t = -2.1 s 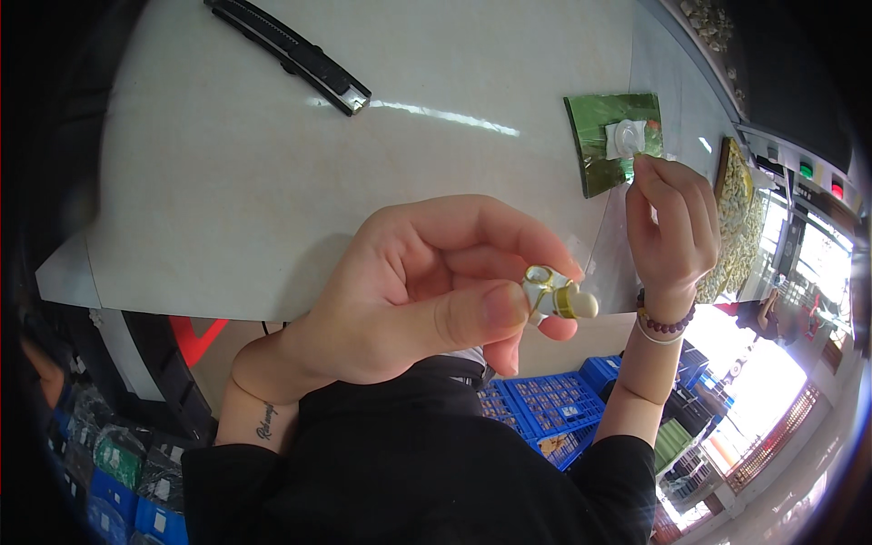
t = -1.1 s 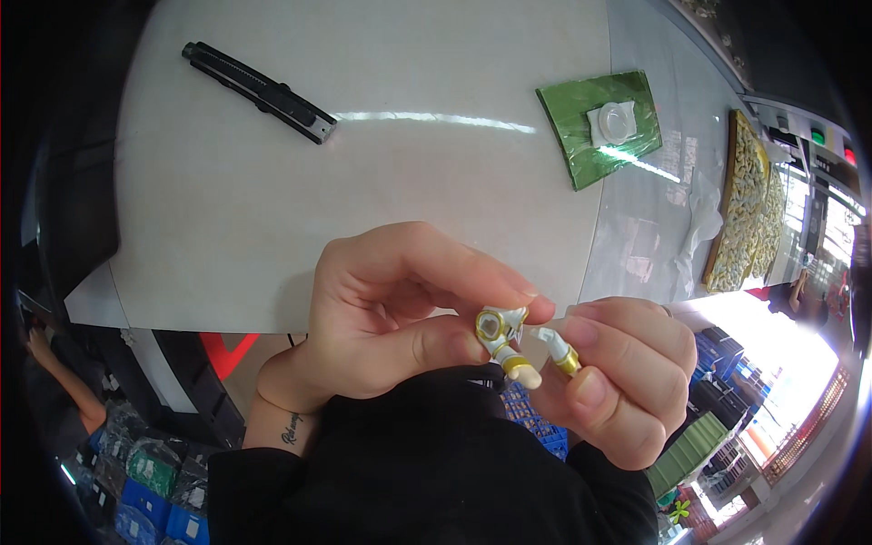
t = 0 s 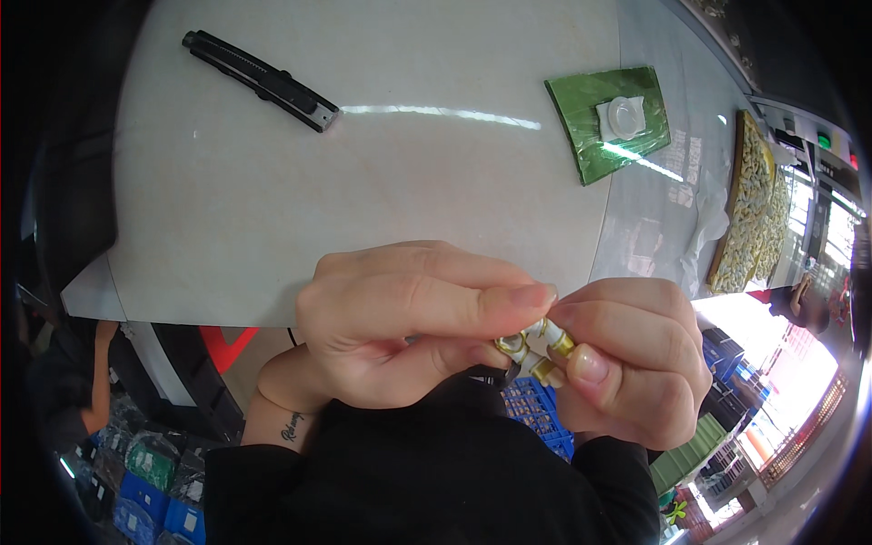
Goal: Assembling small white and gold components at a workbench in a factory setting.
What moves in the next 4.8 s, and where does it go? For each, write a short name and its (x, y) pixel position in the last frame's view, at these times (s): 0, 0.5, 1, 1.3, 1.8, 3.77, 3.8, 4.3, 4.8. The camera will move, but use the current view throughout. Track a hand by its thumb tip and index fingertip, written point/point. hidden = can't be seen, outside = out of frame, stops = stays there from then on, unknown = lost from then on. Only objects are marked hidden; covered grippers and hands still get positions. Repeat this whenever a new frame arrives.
white and gold figurine torso: (515, 345) (519, 374) (514, 378) (521, 351) (518, 328) (505, 329) (509, 329) (515, 349) (532, 349)
white and gold figurine arm: (557, 339) (554, 363) (549, 369) (559, 344) (558, 326) (512, 357) (516, 357) (529, 382) (544, 383)
left hand: (505, 360)/(520, 306) (479, 344)/(527, 333) (484, 336)/(519, 339) (518, 383)/(522, 313) (504, 394)/(505, 284) (508, 417)/(520, 298) (514, 411)/(520, 297) (510, 398)/(520, 311) (545, 420)/(537, 314)
right hand: (549, 342)/(599, 356) (528, 367)/(577, 368) (523, 362)/(575, 372) (520, 349)/(590, 349) (527, 369)/(605, 325) (480, 378)/(549, 317) (478, 377)/(551, 317) (491, 342)/(580, 336) (482, 327)/(583, 341)

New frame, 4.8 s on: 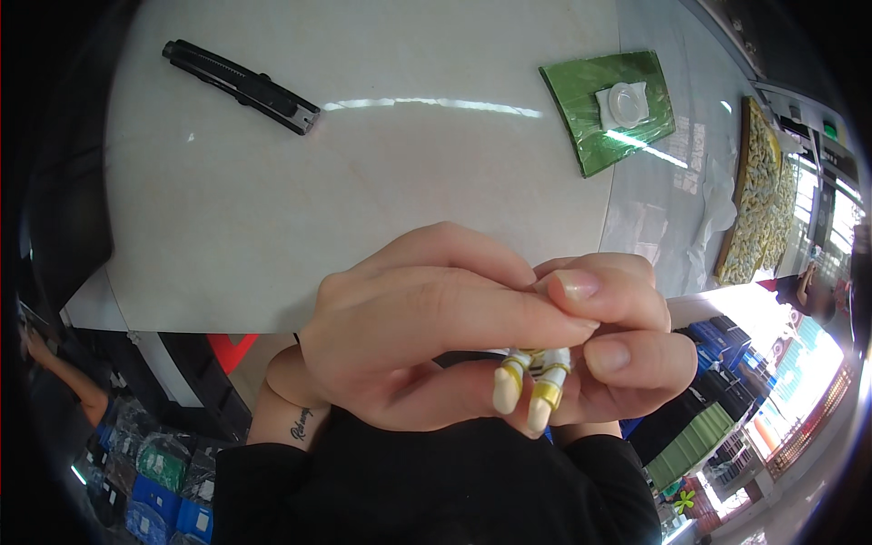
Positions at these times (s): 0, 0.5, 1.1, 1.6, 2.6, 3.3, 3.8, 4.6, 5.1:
white and gold figurine torso: (534, 360) (524, 368) (535, 365) (551, 371) (558, 375) (556, 377) (560, 374) (570, 404) (569, 417)
white and gold figurine arm: (546, 395) (528, 401) (529, 394) (532, 411) (537, 418) (534, 418) (536, 418) (560, 432) (549, 451)
left hand: (547, 434)/(540, 322) (475, 517)/(545, 342) (506, 484)/(547, 336) (525, 442)/(526, 371) (549, 417)/(535, 369) (550, 410)/(534, 375) (569, 409)/(532, 375) (555, 466)/(575, 368) (559, 476)/(553, 407)
right hand: (481, 335)/(589, 352) (484, 408)/(596, 362) (500, 435)/(596, 369) (536, 414)/(586, 341) (555, 387)/(596, 375) (549, 396)/(588, 372) (557, 403)/(596, 373) (562, 426)/(606, 370) (571, 441)/(592, 389)

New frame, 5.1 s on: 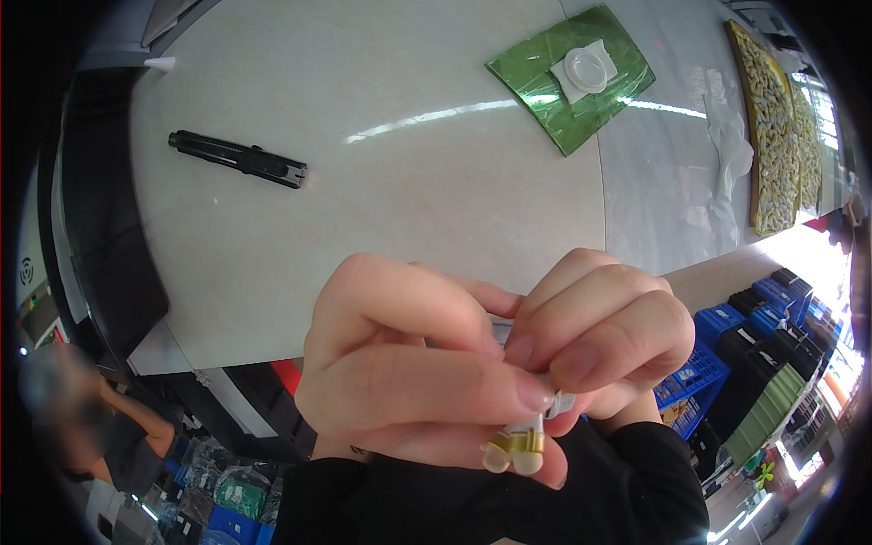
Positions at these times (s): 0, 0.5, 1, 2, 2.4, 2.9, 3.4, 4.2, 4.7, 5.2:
white and gold figurine torso: (548, 406) (536, 413) (537, 378) (508, 375) (518, 407) (532, 412) (510, 412) (535, 401) (158, 445) hidden
white and gold figurine arm: (527, 441) (507, 447) (529, 404) (496, 425) (504, 449) (533, 449) (526, 459) (534, 446) (173, 477) hidden
left hand: (559, 468)/(516, 397) (545, 483)/(499, 396) (525, 469)/(476, 377) (507, 392)/(469, 371) (524, 402)/(474, 400) (533, 439)/(476, 406) (505, 446)/(495, 426) (530, 449)/(481, 410) (175, 460)/(122, 418) (89, 150)/(89, 111)
right hand: (549, 431)/(566, 376) (539, 443)/(553, 379) (540, 436)/(571, 354) (515, 468)/(587, 383) (506, 445)/(568, 407) (518, 441)/(572, 417) (518, 450)/(569, 444) (504, 461)/(572, 447) (564, 431)/(615, 371) (723, 321)/(714, 280)

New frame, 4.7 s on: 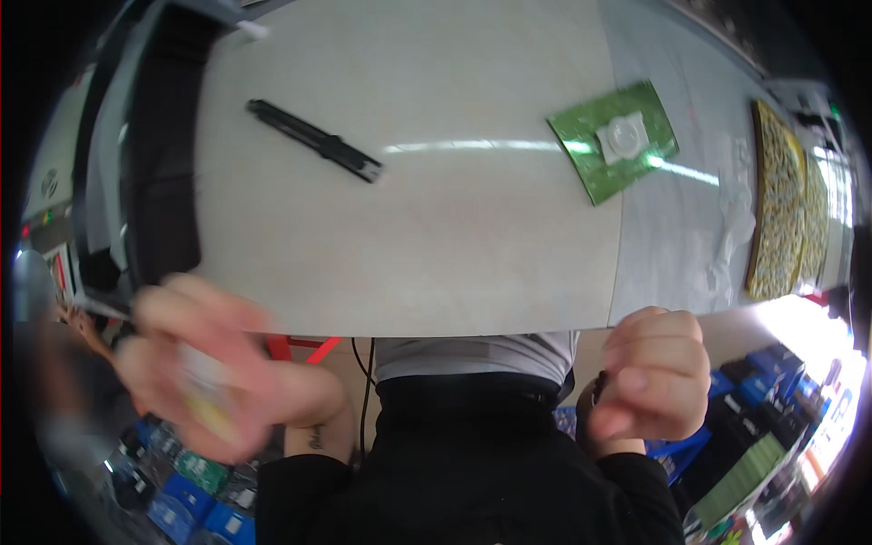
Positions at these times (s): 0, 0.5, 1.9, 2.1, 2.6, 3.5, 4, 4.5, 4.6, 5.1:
white and gold figurine torso: hidden hidden (515, 330) (514, 324) (482, 338) (496, 320) (515, 326) (523, 334) stops
white and gold figurine arm: hidden hidden hidden (734, 264) (661, 141) (664, 225) (550, 339) (550, 345) stops
left hand: (213, 394)/(172, 338) (199, 81)/(205, 45) (430, 286)/(531, 325) (457, 315)/(521, 310) (444, 344)/(516, 290) (464, 338)/(526, 296) (482, 341)/(531, 311) (492, 345)/(534, 317) (494, 346)/(535, 317) (505, 359)/(520, 328)
right hand: (572, 416)/(616, 371) (705, 353)/(701, 321) (782, 277)/(787, 272) (742, 269)/(745, 256) (675, 151)/(674, 137) (667, 239)/(671, 214) (575, 344)/(581, 313) (572, 351)/(582, 321) (565, 344)/(579, 320) (529, 339)/(569, 336)

